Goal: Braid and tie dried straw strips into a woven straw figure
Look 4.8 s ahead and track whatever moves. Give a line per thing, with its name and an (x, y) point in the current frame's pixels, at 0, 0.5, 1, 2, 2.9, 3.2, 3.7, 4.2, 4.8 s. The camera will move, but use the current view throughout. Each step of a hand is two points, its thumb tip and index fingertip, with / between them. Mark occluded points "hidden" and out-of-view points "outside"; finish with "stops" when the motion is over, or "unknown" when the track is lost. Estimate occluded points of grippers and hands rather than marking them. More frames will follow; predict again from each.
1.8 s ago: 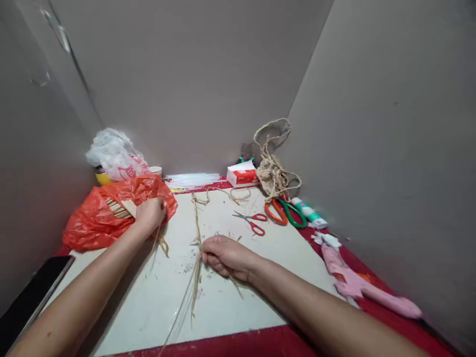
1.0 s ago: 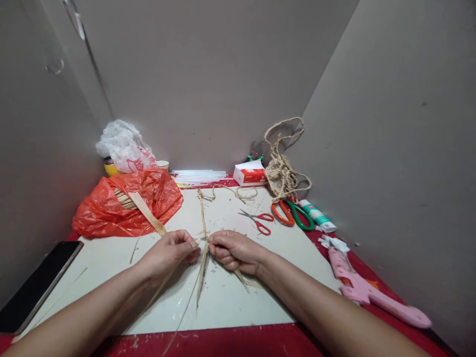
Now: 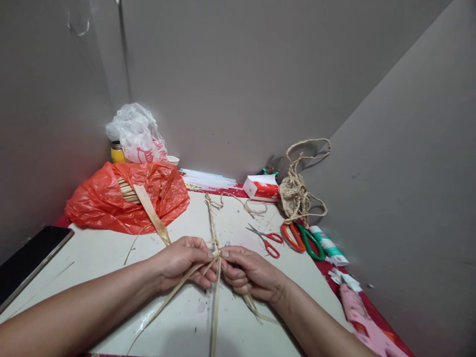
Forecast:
thin straw strip: (172, 294) (169, 298) (160, 280) hidden hidden hidden hidden hidden hidden
left hand: (219, 257)/(211, 257) (221, 259)/(217, 257) (208, 258)/(208, 258) (205, 259)/(206, 262) (216, 259)/(217, 267) (217, 260)/(215, 272) (224, 269)/(213, 264) (217, 258)/(212, 266) (217, 253)/(212, 267)
right hand: (221, 253)/(230, 267) (221, 254)/(229, 268) (210, 256)/(218, 272) (207, 257)/(216, 267) (216, 262)/(219, 269) (215, 261)/(220, 272) (214, 261)/(224, 271) (214, 259)/(217, 270) (213, 259)/(219, 272)

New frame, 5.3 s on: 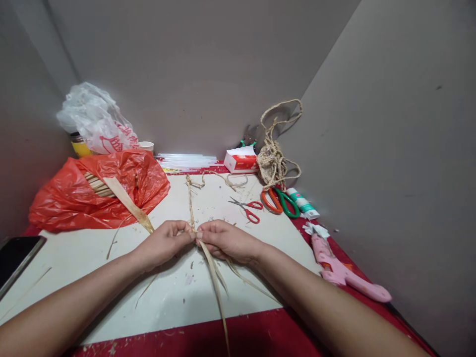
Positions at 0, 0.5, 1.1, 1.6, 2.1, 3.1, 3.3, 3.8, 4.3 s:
left hand: (201, 234)/(192, 242) (196, 229)/(188, 246) (194, 235)/(187, 249) (198, 236)/(192, 250) (200, 240)/(193, 249) (196, 242)/(193, 253) (193, 242)/(190, 251) (196, 246)/(198, 259) (198, 245)/(196, 238)
right hand: (194, 234)/(203, 243) (192, 236)/(199, 247) (194, 240)/(196, 252) (200, 246)/(202, 260) (195, 258)/(195, 275) (195, 240)/(202, 254) (193, 241)/(202, 252) (196, 242)/(199, 251) (195, 240)/(195, 246)

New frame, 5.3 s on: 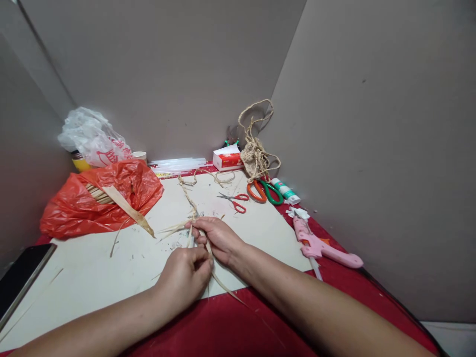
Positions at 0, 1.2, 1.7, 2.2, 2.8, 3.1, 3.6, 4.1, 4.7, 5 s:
braided straw cord: (196, 213) (192, 215) (190, 218) stops
left hand: (210, 262)/(207, 279) (187, 223)/(188, 234) (191, 230)/(185, 233) (195, 232)/(193, 226) (196, 228)/(191, 230) (194, 229)/(189, 230) (192, 229)/(187, 232) (193, 230)/(185, 234) stops
right hand: (193, 226)/(187, 227) (188, 225)/(196, 236) (188, 227)/(197, 240) (190, 227)/(197, 238) (191, 232)/(190, 239) (190, 237)/(191, 241) (193, 238)/(197, 245) (197, 238)/(198, 247) (191, 243)/(189, 252) unknown

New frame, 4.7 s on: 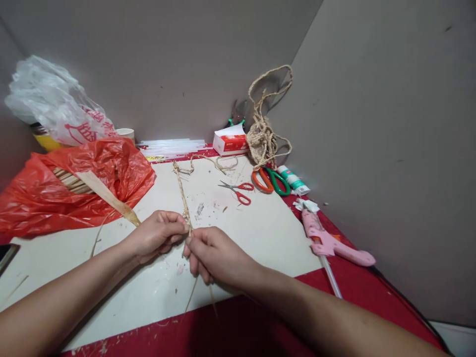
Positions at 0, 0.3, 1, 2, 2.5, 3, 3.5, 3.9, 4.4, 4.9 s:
left hand: (191, 228)/(185, 234) (191, 228)/(183, 235) (190, 226)/(179, 234) (183, 235)/(176, 249) (189, 270)/(183, 280) (190, 234)/(193, 242) (188, 227)/(188, 242) (190, 231)/(186, 241) (189, 233)/(187, 242) (191, 230)/(184, 237)

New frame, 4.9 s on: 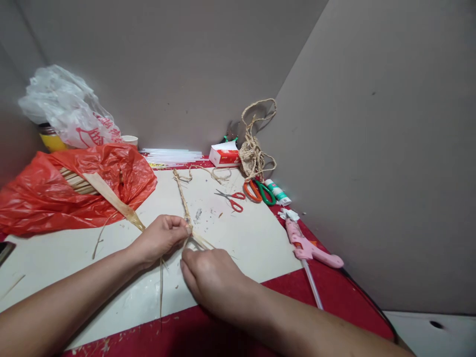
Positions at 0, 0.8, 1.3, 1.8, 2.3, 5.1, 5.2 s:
braided straw cord: (187, 217) (187, 216) (187, 216) (188, 218) (190, 219) (184, 235) (184, 223)
wide straw strip: (115, 200) (115, 200) (115, 200) (115, 200) (115, 200) (118, 211) (109, 198)
left hand: (195, 230)/(188, 237) (195, 232)/(194, 241) (190, 233)/(192, 240) (196, 238)/(199, 245) (184, 226)/(189, 225) (192, 242)/(197, 240) (192, 242)/(193, 243)
right hand: (186, 264)/(191, 273) (189, 227)/(197, 244) (188, 227)/(198, 242) (189, 232)/(199, 244) (189, 235)/(190, 244) (104, 187)/(105, 185) (100, 172)/(105, 170)

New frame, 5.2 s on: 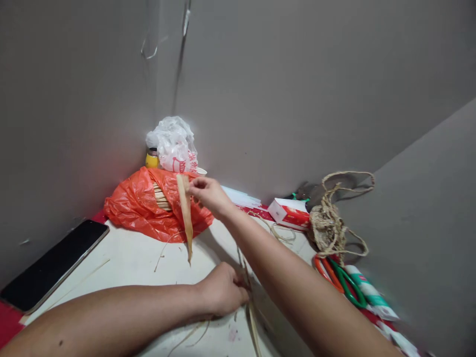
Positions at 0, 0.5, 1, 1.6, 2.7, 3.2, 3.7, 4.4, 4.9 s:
braided straw cord: (245, 273) (247, 262) (246, 261) (246, 261) (247, 259) (246, 259) (243, 289) (254, 267) (258, 269)
wide straw strip: (187, 216) outside outside outside hidden (247, 330) (177, 230) (180, 233) (180, 233)
narrow straw strip: hidden hidden hidden hidden (278, 352) (257, 302) (267, 341) (283, 356) outside
left hand: (251, 300)/(253, 303) (255, 290)/(254, 297) (254, 280)/(248, 284) (253, 277)/(248, 284) (254, 276)/(248, 284) (254, 279)/(247, 285) (256, 282)/(252, 283) (266, 284)/(257, 293) (269, 288)/(260, 293)
right hand: (189, 192)/(192, 192) (282, 315)/(285, 310) (256, 307)/(259, 313) (252, 314)/(255, 320) unknown

